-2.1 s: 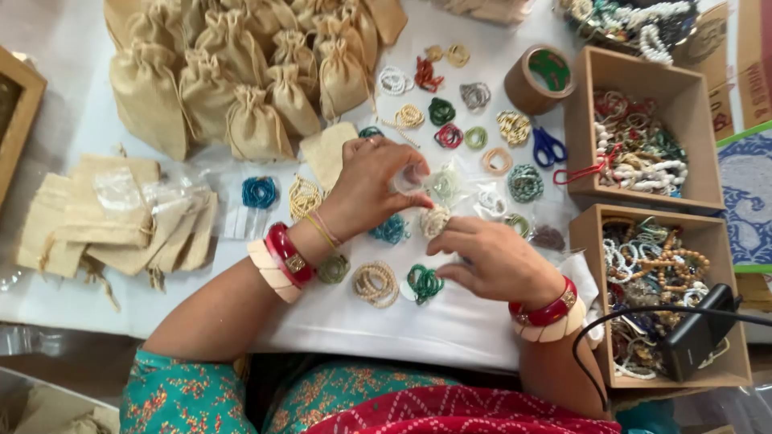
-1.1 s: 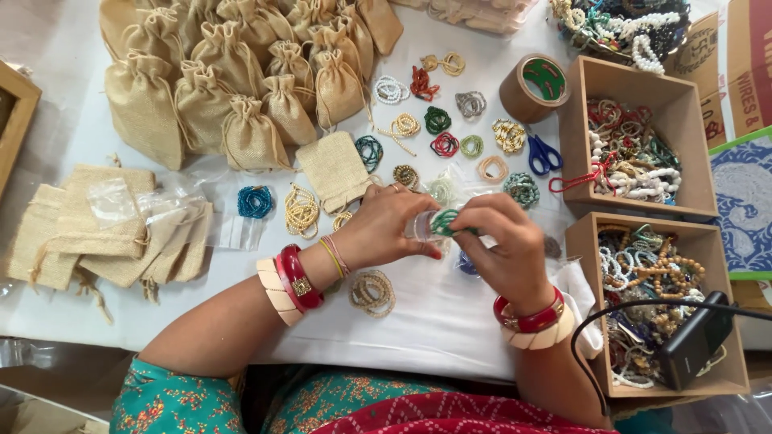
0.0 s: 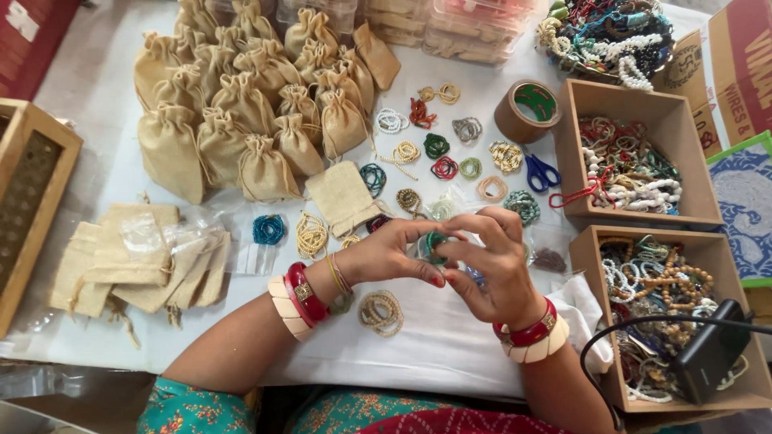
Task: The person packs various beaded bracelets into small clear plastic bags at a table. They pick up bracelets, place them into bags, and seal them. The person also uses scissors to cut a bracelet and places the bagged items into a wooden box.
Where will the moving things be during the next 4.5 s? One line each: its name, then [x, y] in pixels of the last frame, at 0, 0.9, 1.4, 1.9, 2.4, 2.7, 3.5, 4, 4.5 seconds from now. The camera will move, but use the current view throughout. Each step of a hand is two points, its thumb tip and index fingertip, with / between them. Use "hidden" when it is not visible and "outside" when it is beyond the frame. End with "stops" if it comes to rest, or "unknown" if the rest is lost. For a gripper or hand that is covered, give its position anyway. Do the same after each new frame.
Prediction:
dark green bead bracelet: [434, 247] [434, 243] [429, 247] [428, 259] [421, 250] [418, 245] [419, 255] [426, 283] [426, 324]
small clear plastic bag with white sticker: [429, 248] [422, 244] [419, 247] [421, 260] [425, 242] [424, 243] [428, 252] [432, 280] [429, 319]
left hand: [441, 281]/[464, 242] [436, 270]/[457, 228] [428, 267]/[450, 231] [432, 276]/[455, 236] [431, 240]/[442, 206] [418, 225]/[418, 229] [432, 237]/[430, 237] [398, 188]/[403, 172] [358, 159]/[362, 148]
right hand: [440, 270]/[443, 254] [453, 269]/[463, 251] [449, 274]/[459, 257] [451, 288]/[451, 256] [456, 250]/[461, 241] [453, 242]/[458, 239] [452, 241]/[455, 237] [456, 272]/[453, 268] [447, 268]/[442, 259]

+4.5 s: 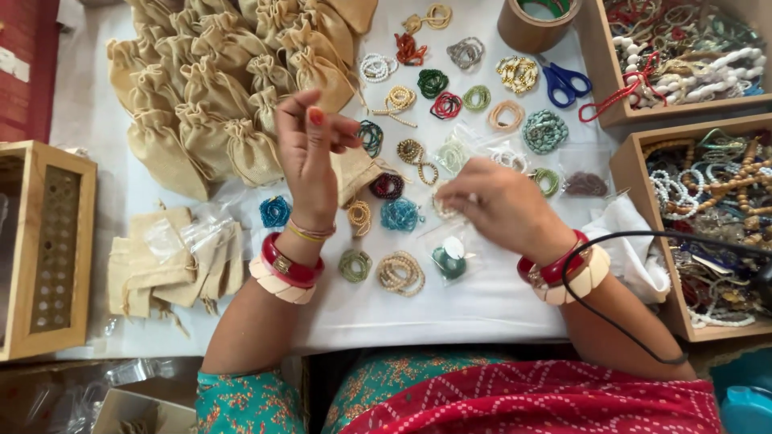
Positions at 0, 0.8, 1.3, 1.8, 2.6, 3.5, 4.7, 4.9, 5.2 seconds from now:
small clear plastic bag: hidden hidden [218, 205] [433, 186] [445, 169] [435, 175] [445, 176] [449, 175] [417, 144]
left hand: [314, 114]/[323, 99] [217, 233]/[209, 214] [210, 220]/[200, 214] [418, 190]/[420, 176] [426, 168]/[422, 165] [431, 185]/[421, 181] [442, 197]/[437, 161] [442, 193]/[447, 153] [415, 158]/[413, 127]
right hand: [447, 204]/[440, 196] [488, 152]/[490, 151] [491, 157]/[489, 151] [452, 191]/[447, 159] [469, 145]/[468, 152] [448, 164]/[446, 148] [457, 166]/[445, 155] [461, 162]/[462, 152] [504, 71]/[499, 64]

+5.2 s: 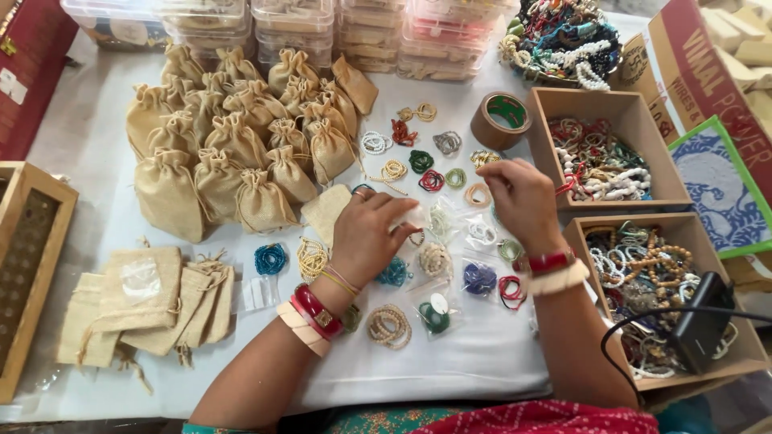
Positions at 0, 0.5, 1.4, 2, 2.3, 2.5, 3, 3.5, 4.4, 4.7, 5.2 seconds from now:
light green bead bracelet: [455, 178] [452, 181] [426, 227] [427, 233] [427, 232] [426, 232] hidden hidden hidden hidden [421, 236]
small clear plastic bag: [417, 218] [415, 219] [420, 233] [422, 237] [424, 236] [423, 236] [416, 235] [422, 232] [429, 229] [438, 229] [427, 231]
left hand: [414, 229]/[416, 204] [417, 231]/[411, 206] [427, 248]/[430, 226] [428, 257]/[436, 238] [427, 254]/[436, 230] [427, 258]/[436, 230] [424, 255]/[435, 227] [420, 244]/[435, 229] [419, 235]/[423, 206] [425, 241]/[435, 202] [423, 224]/[418, 217]
right hand: [487, 172]/[483, 166] [457, 180]/[454, 176] [437, 217]/[428, 215] [434, 243]/[428, 224] [433, 256]/[439, 243] [434, 251]/[438, 219] [432, 253]/[428, 234] [432, 250]/[441, 241] [439, 251]/[436, 225] [447, 262]/[457, 243] [436, 236]/[440, 231]

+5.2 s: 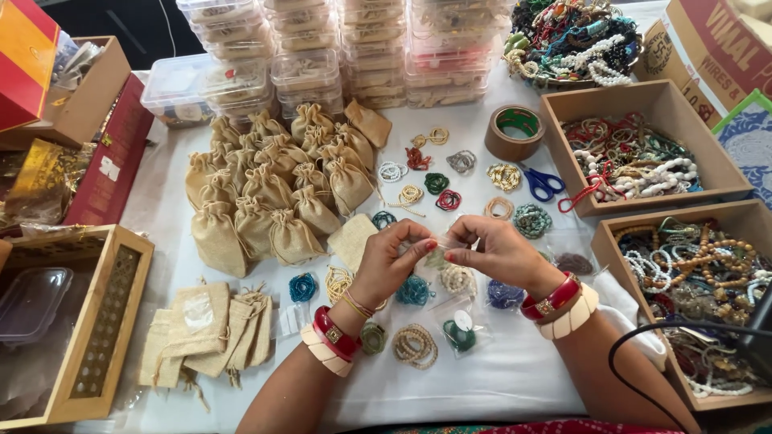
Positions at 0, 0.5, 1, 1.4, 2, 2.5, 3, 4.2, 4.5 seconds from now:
light green bead bracelet: [437, 257] [445, 265] [453, 259] [459, 254] [457, 245] [460, 245] [502, 328] [502, 320] [502, 320]
small clear plastic bag: [439, 251] [445, 258] [450, 259] [455, 248] [455, 238] [461, 235] [500, 320] stops
small clear plastic bag: hidden hidden hidden hidden [415, 253] [408, 236] [394, 238] [443, 249] [434, 251]
left hand: [433, 245]/[429, 238] [438, 248]/[431, 243] [450, 262]/[437, 250] [450, 266]/[444, 255] [447, 260]/[443, 253] [423, 248]/[423, 223] [408, 234]/[415, 227] [439, 249]/[441, 239] [434, 244]/[434, 248]
right hand: [447, 256]/[453, 250] [450, 249]/[455, 245] [449, 247]/[450, 241] [452, 242]/[456, 238] [462, 230]/[466, 235] [467, 233]/[467, 230] [488, 318]/[494, 300] [455, 250]/[454, 220] [452, 252]/[448, 220]

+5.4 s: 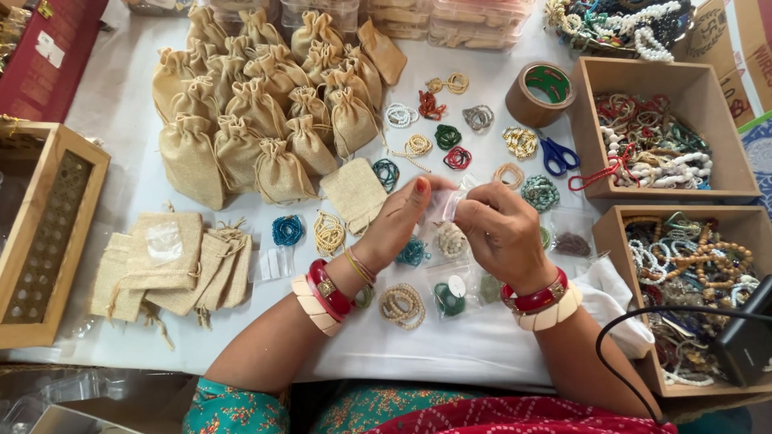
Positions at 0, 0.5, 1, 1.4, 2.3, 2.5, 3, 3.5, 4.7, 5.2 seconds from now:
small clear plastic bag: [451, 201] [438, 220] [426, 204] [399, 163] [413, 183] [426, 192] [436, 209] [429, 214] [431, 207] [442, 202]
brown and gold bead bracelet: [429, 197] [429, 197] [429, 197] [429, 197] [442, 186] [453, 184] [426, 211] [429, 216] [427, 218] [450, 210]
left hand: [426, 183]/[450, 195] [453, 252]/[455, 204] [445, 236]/[443, 192] [423, 192]/[417, 151] [436, 211]/[428, 164] [446, 218]/[440, 171] [454, 236]/[450, 192] [451, 240]/[454, 193] [429, 181]/[449, 187] [429, 184]/[439, 177]
right hand: [456, 215]/[453, 207] [455, 230]/[441, 224] [463, 214]/[465, 201] [444, 210]/[439, 192] [454, 187]/[448, 176] [480, 172]/[480, 163] [453, 193]/[444, 189] [448, 205]/[438, 196] [440, 220]/[440, 205] [463, 192]/[462, 192]

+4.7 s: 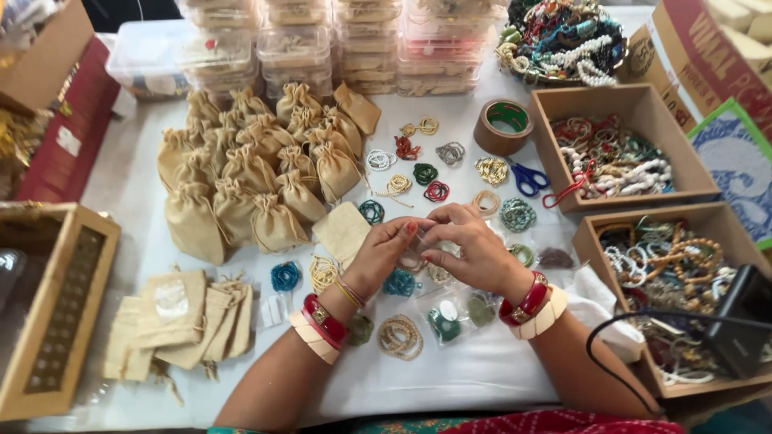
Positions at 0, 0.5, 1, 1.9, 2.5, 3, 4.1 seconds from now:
brown and gold bead bracelet: [413, 259] [431, 249] [434, 257] [421, 260] stops
left hand: [413, 225]/[433, 228] [413, 227]/[422, 220] [414, 233]/[415, 235] [309, 181]/[306, 175] [135, 337]/[117, 337] [151, 331]/[132, 319] [264, 368]/[254, 333]
right hand: [426, 260]/[424, 246] [444, 231]/[444, 232] [442, 235]/[444, 233] [495, 192]/[496, 184] [462, 225]/[451, 226] [458, 233]/[447, 231] [460, 234]/[452, 233]

